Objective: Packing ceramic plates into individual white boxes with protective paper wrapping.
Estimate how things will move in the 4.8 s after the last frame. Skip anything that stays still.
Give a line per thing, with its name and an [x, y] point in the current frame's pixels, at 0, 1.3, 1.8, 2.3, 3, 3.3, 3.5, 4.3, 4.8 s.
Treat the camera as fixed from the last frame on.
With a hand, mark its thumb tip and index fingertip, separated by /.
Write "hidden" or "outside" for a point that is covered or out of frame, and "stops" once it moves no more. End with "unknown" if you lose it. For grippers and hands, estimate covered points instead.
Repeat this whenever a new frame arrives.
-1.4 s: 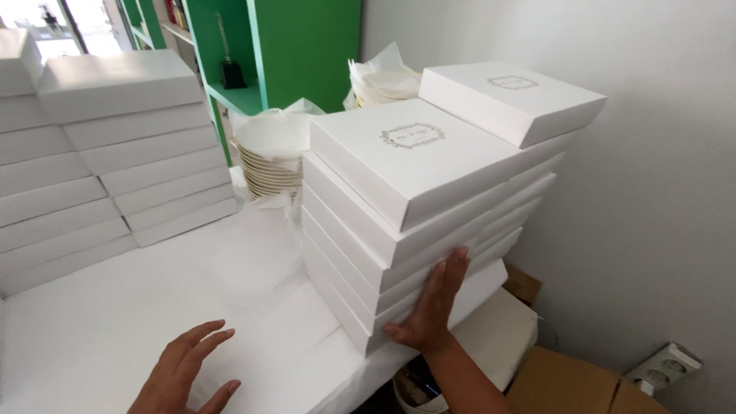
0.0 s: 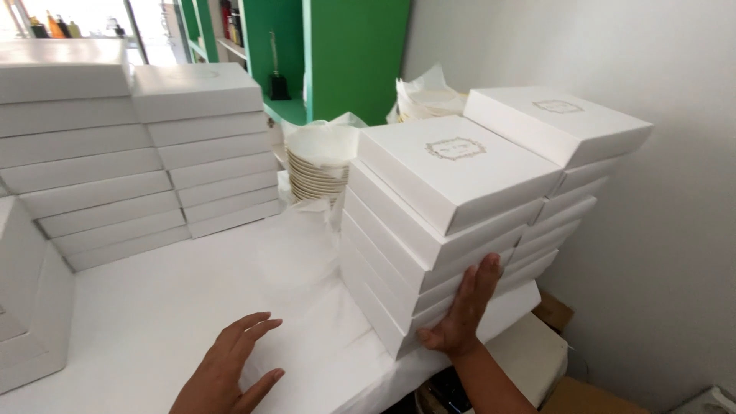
white gold-rimmed plate: [323, 144] [323, 144] [323, 144] [323, 144] [323, 144] [317, 138] [315, 140] [318, 104] [272, 69]
white gold-rimmed plate: hidden hidden hidden hidden hidden hidden hidden [307, 107] [271, 76]
translucent white wrapping sheet: hidden hidden hidden hidden hidden hidden hidden [327, 98] [291, 54]
left hand: [279, 372]/[278, 324] [283, 377]/[284, 339] [287, 375]/[287, 338] [236, 339]/[233, 330] [203, 330]/[205, 325] [199, 330]/[203, 327] [200, 330]/[204, 326] [200, 329]/[205, 328] [188, 321]/[197, 319]
right hand: [419, 335]/[473, 270] [645, 215]/[660, 187] [681, 124]/[631, 129] [272, 292]/[278, 300] [297, 157]/[309, 163] [304, 139]/[313, 152] [294, 140]/[307, 148] [296, 126]/[315, 137] [259, 99]/[282, 96]

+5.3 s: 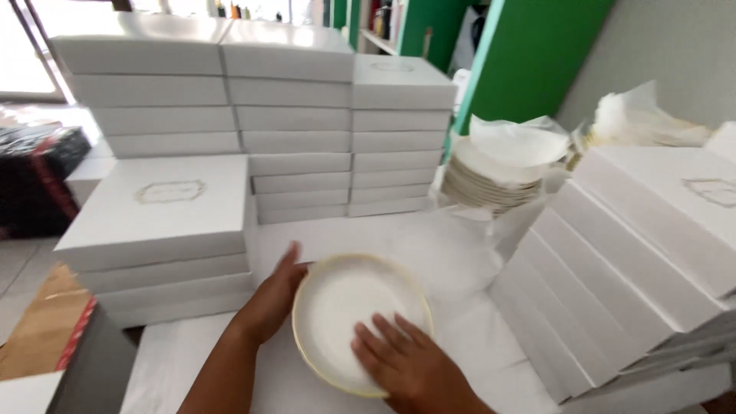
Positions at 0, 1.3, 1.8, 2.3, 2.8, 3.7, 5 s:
white gold-rimmed plate: [361, 323] [342, 381] [368, 371] [392, 251] [370, 259] stops
translucent white wrapping sheet: hidden hidden hidden [350, 356] [354, 362] [366, 298] [344, 396]
left hand: [299, 244]/[343, 279] [324, 322]/[307, 322] [332, 306]/[294, 313] [319, 308]/[315, 322] [328, 305]/[328, 310] [295, 304]/[314, 300] outside
right hand: [383, 379]/[356, 345] [392, 358]/[406, 358] [416, 327]/[442, 349] [449, 251]/[443, 274] [415, 263]/[412, 284] [443, 310]/[444, 311] [360, 382]/[362, 314]

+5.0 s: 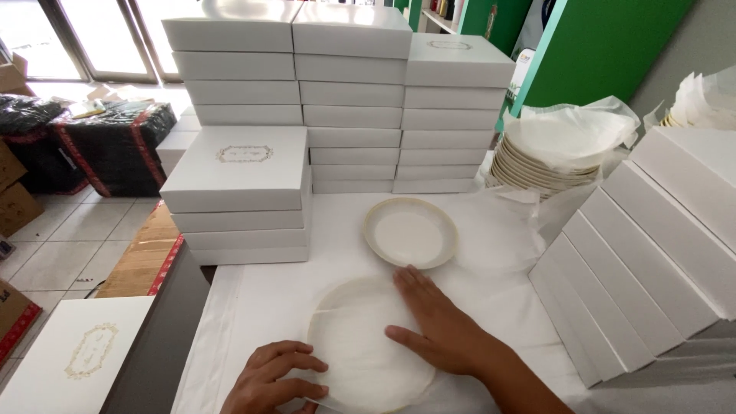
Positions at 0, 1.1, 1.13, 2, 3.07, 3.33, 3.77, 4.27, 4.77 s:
white gold-rimmed plate: [409, 232] [402, 268] [398, 281] [373, 339] [373, 347] stops
translucent white wrapping sheet: [374, 342] [376, 351] [375, 358] hidden hidden hidden hidden hidden hidden
white box with gold emblem: [91, 351] [91, 351] [91, 351] [91, 351] [91, 351] [79, 364] outside outside [392, 274]
left hand: [318, 393]/[320, 395] [318, 398]/[325, 390] [318, 397]/[325, 390] [319, 399]/[324, 376] outside/[22, 366] outside/[59, 395] outside outside [344, 409]/[211, 304]
right hand: [389, 331]/[397, 275] [461, 277]/[449, 261] [458, 287]/[446, 269] [432, 337]/[420, 302] [470, 313]/[457, 299] unknown

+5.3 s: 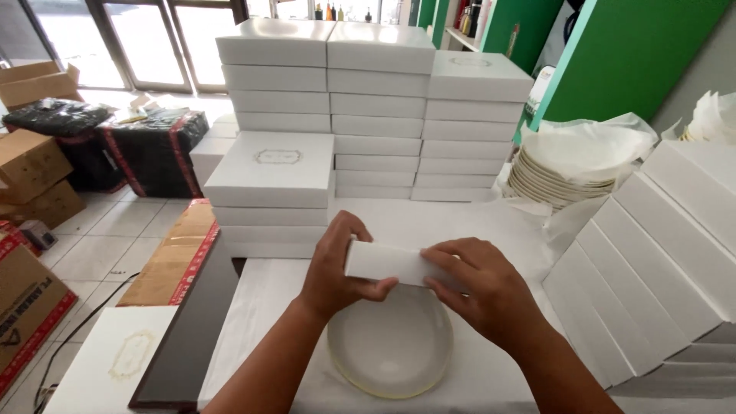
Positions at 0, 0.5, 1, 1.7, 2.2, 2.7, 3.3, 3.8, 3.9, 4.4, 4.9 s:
white gold-rimmed plate: [390, 340] [390, 340] [390, 340] [390, 340] [390, 340] [390, 340] [390, 340] [390, 340] [390, 340] [439, 327] [461, 317]
white box with gold emblem: [403, 266] [389, 255] [390, 252] [397, 263] [397, 251] [402, 263] [419, 269] [417, 248] [411, 224] [409, 218] [405, 219]
left hand: [395, 277]/[364, 244] [384, 268]/[352, 235] [339, 230]/[348, 232] [344, 238]/[324, 260] [336, 233]/[324, 256] [339, 240]/[353, 231] [330, 257]/[343, 247] [353, 272]/[343, 290] [356, 265]/[372, 255] [377, 265]/[393, 247] [380, 272]/[385, 279]
right hand: [428, 281]/[425, 255] [410, 269]/[405, 251] [424, 285]/[415, 222] [452, 241]/[458, 265] [484, 250]/[483, 245] [428, 279]/[444, 241] [487, 268]/[467, 248] [455, 281]/[480, 254] [442, 294]/[457, 298] [496, 323]/[481, 326] [505, 351]/[496, 341]

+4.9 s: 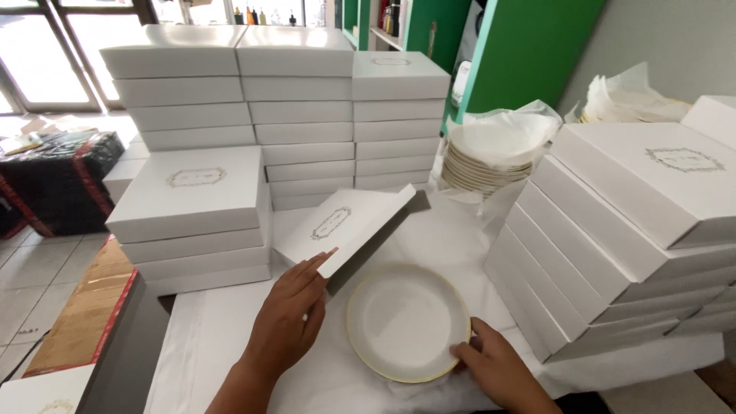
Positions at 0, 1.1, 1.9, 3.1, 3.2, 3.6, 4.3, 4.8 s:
white gold-rimmed plate: [408, 322] hidden hidden [344, 246] [346, 247] hidden hidden hidden
white box with gold emblem: [342, 230] [405, 277] [384, 302] [337, 279] [338, 280] [336, 285] stops
left hand: [319, 292]/[325, 298] [382, 368]/[387, 363] [338, 327]/[340, 325] [311, 295]/[274, 264] [313, 294]/[275, 268] [305, 292]/[257, 244] [290, 280]/[275, 270] [270, 274]/[277, 263]
right hand: [455, 347]/[446, 337] [452, 317]/[437, 302] [440, 333]/[430, 322] [404, 243]/[414, 229] [411, 228]/[411, 210] [415, 248]/[408, 243] [385, 264]/[387, 252] [318, 271]/[301, 256]

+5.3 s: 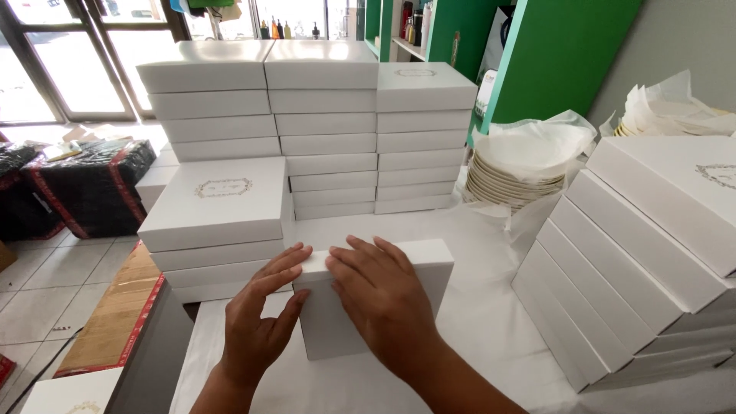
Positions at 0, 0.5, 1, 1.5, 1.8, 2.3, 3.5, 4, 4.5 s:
white box with gold emblem: [370, 300] [370, 297] [369, 299] [368, 303] [367, 302] [363, 307] [391, 376] outside outside
left hand: [305, 293]/[301, 274] [291, 282]/[301, 271] [307, 296]/[284, 279] [307, 295]/[286, 275] [306, 296]/[279, 263] [303, 300]/[309, 280] outside outside outside
right hand: [336, 281]/[326, 263] [327, 279]/[317, 258] [300, 268]/[280, 278] [300, 273]/[279, 283] [317, 278]/[282, 257] [417, 276]/[406, 259] outside/[452, 382] outside outside

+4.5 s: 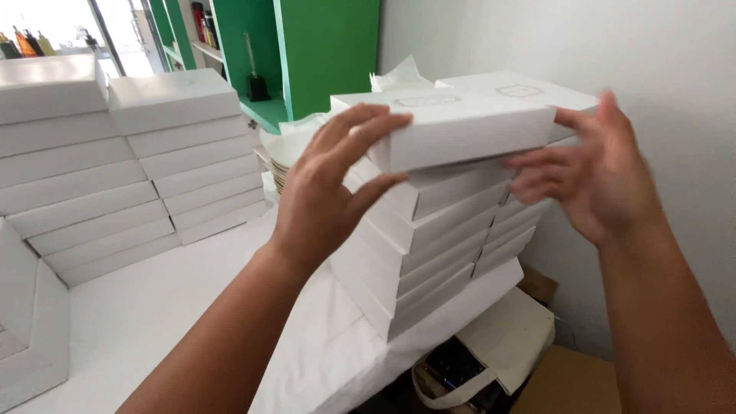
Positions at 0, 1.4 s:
white box with gold emblem: [440, 124] [422, 124]
left hand: [406, 181]/[404, 125] [285, 307]/[274, 257]
right hand: [607, 96]/[538, 113] [501, 223]/[534, 191]

